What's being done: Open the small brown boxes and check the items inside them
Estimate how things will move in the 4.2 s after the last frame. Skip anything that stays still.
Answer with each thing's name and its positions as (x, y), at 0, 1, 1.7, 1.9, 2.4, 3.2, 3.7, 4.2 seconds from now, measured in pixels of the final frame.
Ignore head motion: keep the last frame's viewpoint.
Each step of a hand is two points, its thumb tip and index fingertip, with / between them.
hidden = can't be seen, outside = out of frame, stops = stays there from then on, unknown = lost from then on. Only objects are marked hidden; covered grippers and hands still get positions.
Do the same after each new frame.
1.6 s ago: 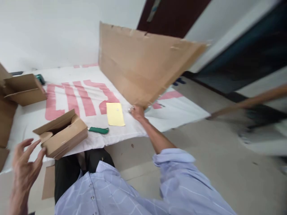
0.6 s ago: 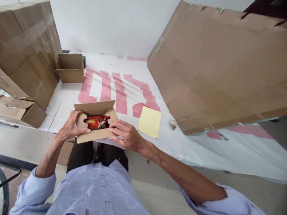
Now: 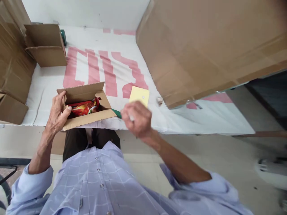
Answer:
small brown cardboard box: (85, 107) (80, 105) (81, 104) (82, 105) (84, 104) (74, 107) stops
red snack packet: (84, 108) (84, 108) (77, 106) (78, 107) (76, 106) (53, 84) (47, 68) (49, 53)
left hand: (69, 108)/(64, 92) (70, 124)/(57, 103) (73, 123)/(59, 98) (73, 129)/(61, 97) (72, 118)/(60, 98) (42, 106)/(29, 77) (40, 69)/(22, 49) (32, 43)/(33, 41)
right hand: (113, 114)/(111, 117) (91, 98)/(89, 102) (88, 106)/(86, 103) (87, 106)/(85, 106) (85, 106)/(83, 106) (72, 86)/(74, 76) (64, 74)/(61, 69) (74, 65)/(71, 65)

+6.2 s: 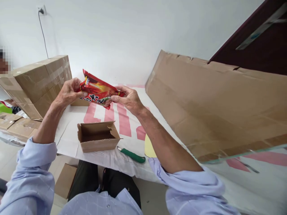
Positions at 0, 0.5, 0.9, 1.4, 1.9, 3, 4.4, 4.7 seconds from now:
small brown cardboard box: (98, 137) (98, 136) (91, 115) (87, 117) (92, 124) (114, 126) (117, 124) (118, 124)
red snack packet: (100, 91) (83, 108) (80, 104) stops
left hand: (86, 94)/(78, 86) (80, 111)/(74, 110) (75, 105)/(73, 105) (71, 124)/(73, 119) (73, 124)/(78, 124) (110, 150)/(97, 118) (115, 143)/(105, 118) (119, 142)/(106, 117)
right hand: (110, 98)/(111, 90) (107, 127)/(107, 129) (102, 113)/(107, 117) (95, 109)/(100, 114) (95, 104)/(105, 112) (131, 131)/(125, 131) (124, 131)/(122, 126) (124, 130)/(121, 125)

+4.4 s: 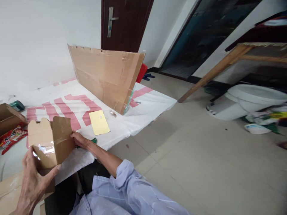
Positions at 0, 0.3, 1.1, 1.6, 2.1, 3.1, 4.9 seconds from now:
small brown cardboard box: (50, 142) (52, 141) (59, 140) (46, 155) (38, 163) (37, 163) hidden
small white sticker: (43, 148) (43, 148) (43, 148) (43, 148) (71, 148) (71, 149) (93, 116)
left hand: (58, 162)/(36, 144) (61, 158)/(37, 143) (67, 161)/(42, 141) (68, 174)/(42, 149) (72, 175)/(49, 149) (72, 174)/(51, 148) unknown
right hand: (71, 138)/(67, 134) (71, 136)/(67, 133) (81, 145)/(79, 141) (75, 143)/(70, 143) (60, 151)/(58, 155) (60, 150)/(62, 155) (94, 115)/(95, 116)

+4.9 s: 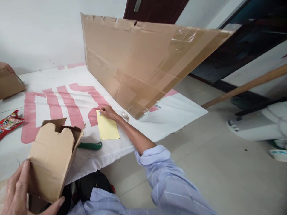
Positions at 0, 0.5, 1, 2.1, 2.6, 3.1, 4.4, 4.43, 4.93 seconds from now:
small brown cardboard box: hidden hidden (58, 158) (34, 145) (17, 135) (0, 122) stops
small brown cardboard box: (1, 204) (1, 204) (1, 204) (1, 204) (22, 205) (25, 202) (49, 184) (49, 184) (46, 190)
green utility knife: (90, 146) (90, 146) (90, 146) (90, 146) (90, 146) (90, 146) (61, 169) (58, 174) (35, 195)
small white sticker: (100, 112) (98, 114) (97, 113) (99, 123) stops
right hand: (101, 112)/(102, 114) (99, 113)/(100, 115) (99, 113)/(97, 113) (47, 150)/(42, 139) (23, 146)/(26, 124) unknown

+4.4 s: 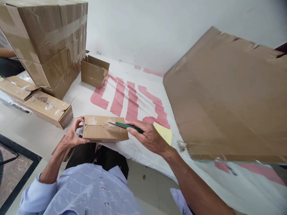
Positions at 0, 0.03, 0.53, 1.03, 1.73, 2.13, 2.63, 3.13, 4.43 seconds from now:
small brown cardboard box: (106, 128) (106, 129) (103, 130) (103, 130) (103, 125) (102, 124) (104, 129) (103, 129) (109, 133)
green utility knife: (127, 126) (124, 127) (111, 125) (104, 124) (135, 133) (135, 136) (136, 139) stops
left hand: (90, 141)/(84, 123) (91, 142)/(85, 123) (91, 143)/(88, 125) (91, 142)/(89, 125) (89, 141)/(87, 113) (89, 140)/(88, 111) (83, 144)/(87, 114) (97, 136)/(92, 120) (91, 142)/(88, 111)
right hand: (128, 127)/(124, 127) (126, 128)/(121, 128) (110, 126)/(106, 128) (105, 124)/(106, 125) (136, 135)/(135, 133) (113, 132)/(111, 123) (110, 149)/(113, 150) (112, 136)/(117, 133) (108, 133)/(105, 130)

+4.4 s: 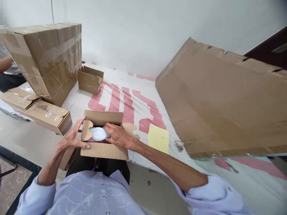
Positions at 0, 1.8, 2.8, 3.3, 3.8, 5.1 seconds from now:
small brown cardboard box: (107, 136) (106, 127) (106, 127) (106, 127) (106, 127) (101, 116)
green utility knife: (134, 141) (134, 141) (134, 141) (132, 137) (134, 139) (144, 148)
pink and white wipes pack: (99, 134) (104, 102) (96, 96) (86, 88) (83, 85) (83, 85)
left hand: (90, 145)/(86, 116) (98, 94)/(98, 101) (91, 99)/(95, 90) (88, 90)/(87, 85) (104, 84)/(102, 81) (92, 123)/(90, 113)
right hand: (106, 137)/(104, 133) (115, 112)/(114, 108) (125, 116)/(123, 113) (132, 141)/(130, 139) (133, 143)/(132, 141) (120, 137)/(124, 124)

